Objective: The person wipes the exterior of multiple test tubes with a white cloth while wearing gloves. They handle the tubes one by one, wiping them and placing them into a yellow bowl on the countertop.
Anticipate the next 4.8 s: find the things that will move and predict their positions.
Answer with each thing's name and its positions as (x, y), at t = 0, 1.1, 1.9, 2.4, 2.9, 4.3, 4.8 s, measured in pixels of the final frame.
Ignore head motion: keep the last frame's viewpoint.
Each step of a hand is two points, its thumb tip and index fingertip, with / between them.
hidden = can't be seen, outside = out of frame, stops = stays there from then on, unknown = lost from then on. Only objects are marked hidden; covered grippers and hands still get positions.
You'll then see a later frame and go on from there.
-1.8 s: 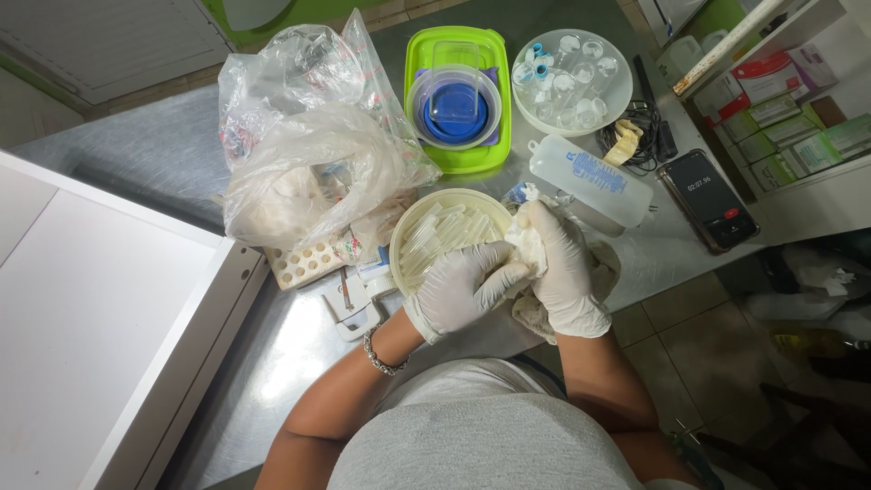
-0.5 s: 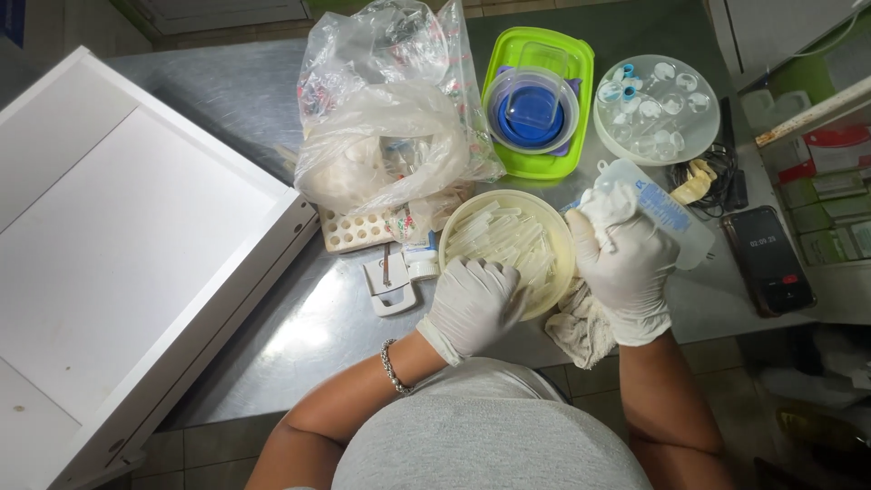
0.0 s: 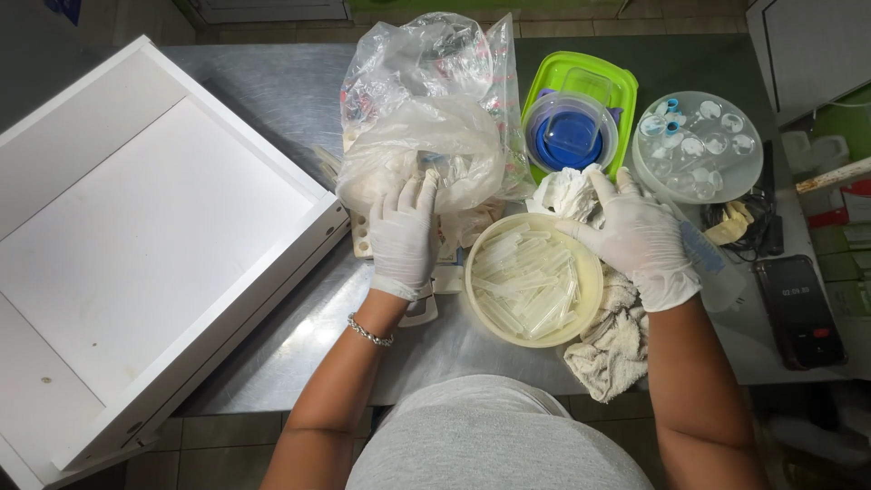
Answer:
white cloth: (565, 196) (581, 186) stops
whitish plastic bag of tubes: (419, 157) (449, 161) (448, 167) (449, 182) (441, 182) (415, 205) (440, 168)
clear plastic bag with red-capped items: (415, 59) (415, 59) (415, 59) (410, 52) (433, 58) (321, 80) (342, 84)
left hand: (429, 214)/(431, 172) (483, 231)/(497, 210) (482, 234)/(485, 217) (506, 80)/(494, 81) (450, 87)/(449, 80) (305, 89)/(311, 68) (460, 243)/(450, 246)
right hand: (554, 218)/(590, 170) (517, 196)/(519, 139) (530, 187)/(527, 139) (508, 208)/(505, 166) (510, 214)/(504, 179) (384, 168)/(373, 104) (505, 228)/(508, 233)

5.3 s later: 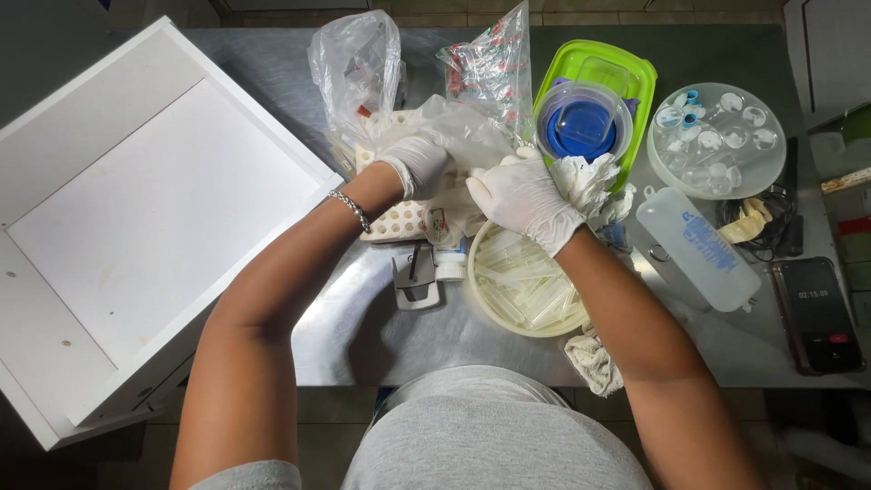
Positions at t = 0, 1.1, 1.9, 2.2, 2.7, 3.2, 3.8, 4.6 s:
beige rag: (593, 361) (593, 361) (648, 339) (660, 334) (662, 325) (662, 336) (634, 326) (620, 333)
whitish plastic bag of tubes: (442, 147) (465, 158) stops
clear test tube: hidden (485, 179) (578, 306) (627, 320) (632, 325) (649, 331) (674, 309) (571, 269)
left hand: (439, 180)/(437, 175) (481, 185)/(489, 180) (595, 314)/(600, 303) (618, 337)/(624, 324) (621, 340)/(624, 333) (626, 350)/(638, 333) (621, 326)/(617, 319) (558, 283)/(557, 271)
right hand: (473, 185)/(482, 186) (655, 242)/(653, 208) (662, 344)/(668, 339) (654, 326)/(658, 315) (687, 315)/(676, 318) (708, 306)/(678, 314) (667, 319)/(644, 320) (704, 295)/(734, 299)

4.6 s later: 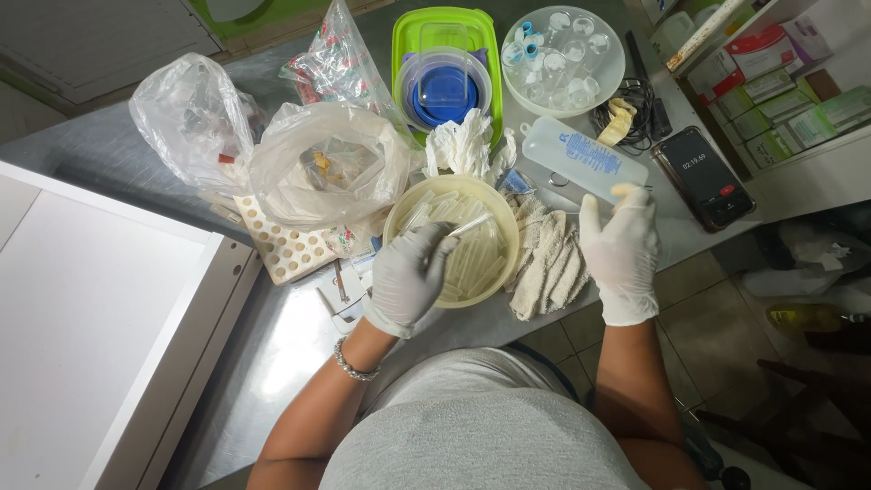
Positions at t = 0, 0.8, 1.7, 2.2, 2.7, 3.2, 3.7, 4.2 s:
white cloth: (460, 146) (474, 120) (512, 174) (506, 216) (502, 224) (494, 246) (510, 250) (495, 220)
clear test tube: (467, 226) (398, 192) (485, 227) (498, 236) (495, 250) (519, 202) (480, 247) (486, 252)
left hand: (460, 244)/(456, 233) (403, 208)/(417, 206) (487, 230)/(486, 252) (497, 233)/(493, 276) (493, 258)/(477, 265) (480, 248)/(459, 238) (474, 258)/(456, 237) (488, 274)/(467, 284)
right hand: (591, 200)/(617, 192) (481, 108)/(487, 89) (543, 154)/(524, 145) (497, 188)/(505, 205) (531, 183)/(522, 198) (496, 234)/(495, 235) (494, 232)/(521, 239) (485, 208)/(510, 205)

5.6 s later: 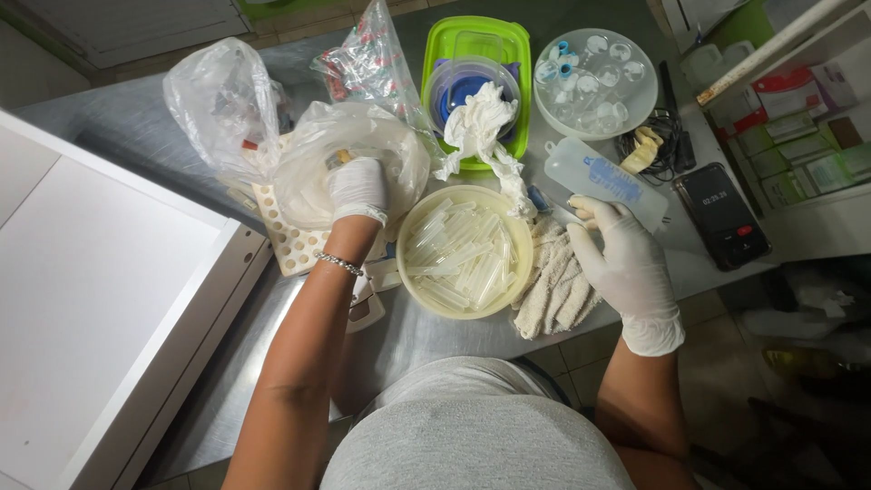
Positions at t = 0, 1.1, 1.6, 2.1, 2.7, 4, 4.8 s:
white cloth: (479, 129) (479, 129) (479, 129) (479, 129) (479, 129) (466, 131) (397, 225)
beige rag: (553, 282) (560, 255) (573, 280) (565, 273) (554, 287) (576, 285) (576, 285)
clear test tube: hidden (537, 273) (538, 244) (565, 260) (561, 256) (383, 224) (339, 209)
left hand: (373, 176)/(374, 181) (541, 293)/(536, 281) (531, 275)/(526, 255) (562, 297)/(577, 257) (550, 287)/(575, 231) (393, 248)/(399, 231) (345, 225)/(350, 230)
right hand: (571, 231)/(576, 203) (556, 274)/(549, 258) (630, 253)/(608, 253) (569, 243)/(561, 251) (558, 257)/(555, 271) (466, 130)/(471, 120) (412, 201)/(401, 183)

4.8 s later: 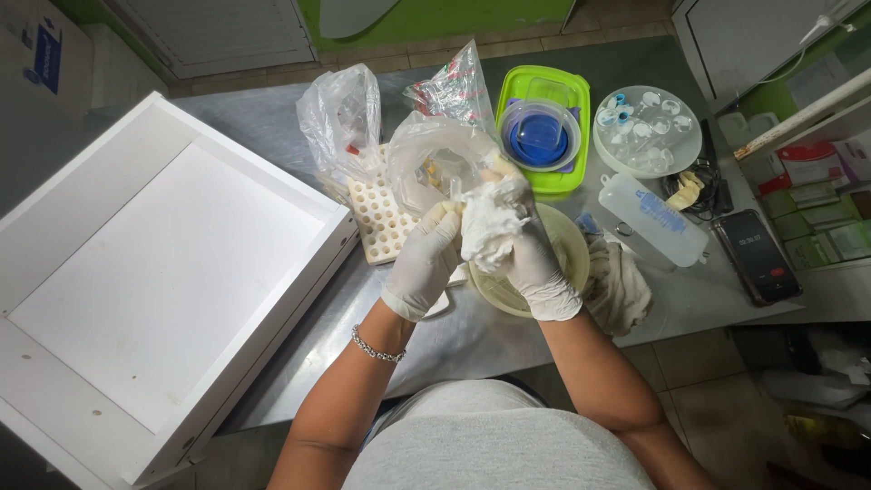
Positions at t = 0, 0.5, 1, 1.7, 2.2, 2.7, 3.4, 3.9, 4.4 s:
white cloth: (491, 222) (458, 244) (572, 228) (645, 241) (614, 248) (589, 261) (572, 269) (598, 261) (590, 250)
clear test tube: (459, 199) (447, 265) (511, 280) (636, 273) (602, 266) (579, 285) (550, 222) (568, 275) (558, 270)
left hand: (461, 212)/(464, 217) (455, 269)/(451, 277) (505, 293)/(501, 311) (647, 281)/(644, 290) (600, 272)/(594, 280) (590, 288)/(566, 291) (545, 255)/(539, 218) (570, 278)/(566, 266) (550, 283)/(558, 266)
right hand: (506, 204)/(496, 189) (471, 241)/(472, 224) (591, 227)/(595, 208) (654, 227)/(639, 229) (623, 238)/(611, 240) (594, 233)/(600, 229) (576, 254)/(589, 217) (623, 254)/(621, 220) (611, 238)/(605, 211)

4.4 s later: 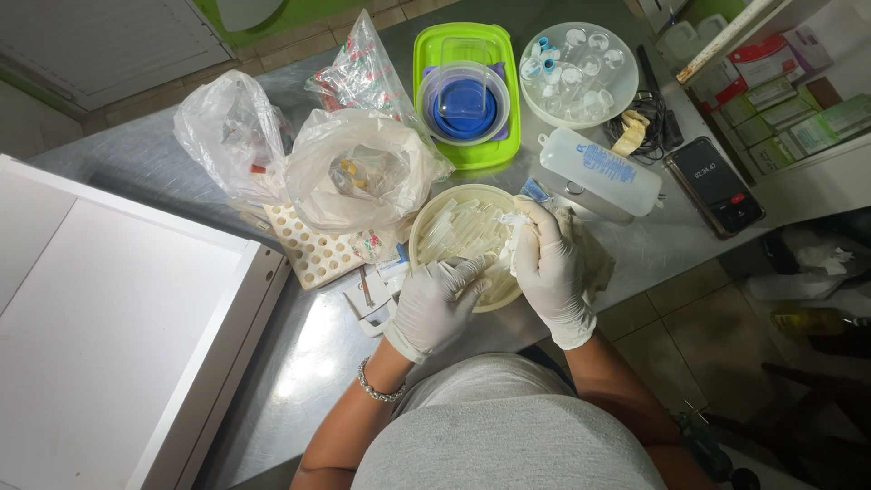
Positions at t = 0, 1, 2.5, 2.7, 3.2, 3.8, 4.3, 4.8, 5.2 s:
white cloth: (513, 240) (493, 140) (508, 145) (508, 145) (508, 145) (508, 145) (508, 145) (483, 147) (506, 141)
beige rag: (593, 261) (593, 261) (571, 242) (573, 246) (575, 259) (568, 245) (562, 241) (558, 272) (558, 272)
clear test tube: hidden hidden (555, 253) (542, 245) (563, 244) (586, 226) (545, 252) (449, 201) (444, 174)
left hand: (482, 281)/(486, 260) (374, 173)/(372, 179) (554, 270)/(551, 268) (535, 266)/(534, 258) (564, 261)/(561, 250) (551, 261)/(542, 261) (508, 255)/(511, 257) (449, 226)/(463, 212) (441, 201)/(456, 187)
right hand: (533, 221)/(521, 191) (510, 171)/(509, 149) (575, 247)/(580, 247) (601, 222)/(591, 230) (567, 241)/(564, 229) (582, 235)/(568, 248) (562, 237)/(567, 251) (491, 172)/(470, 127) (514, 146)/(509, 112)

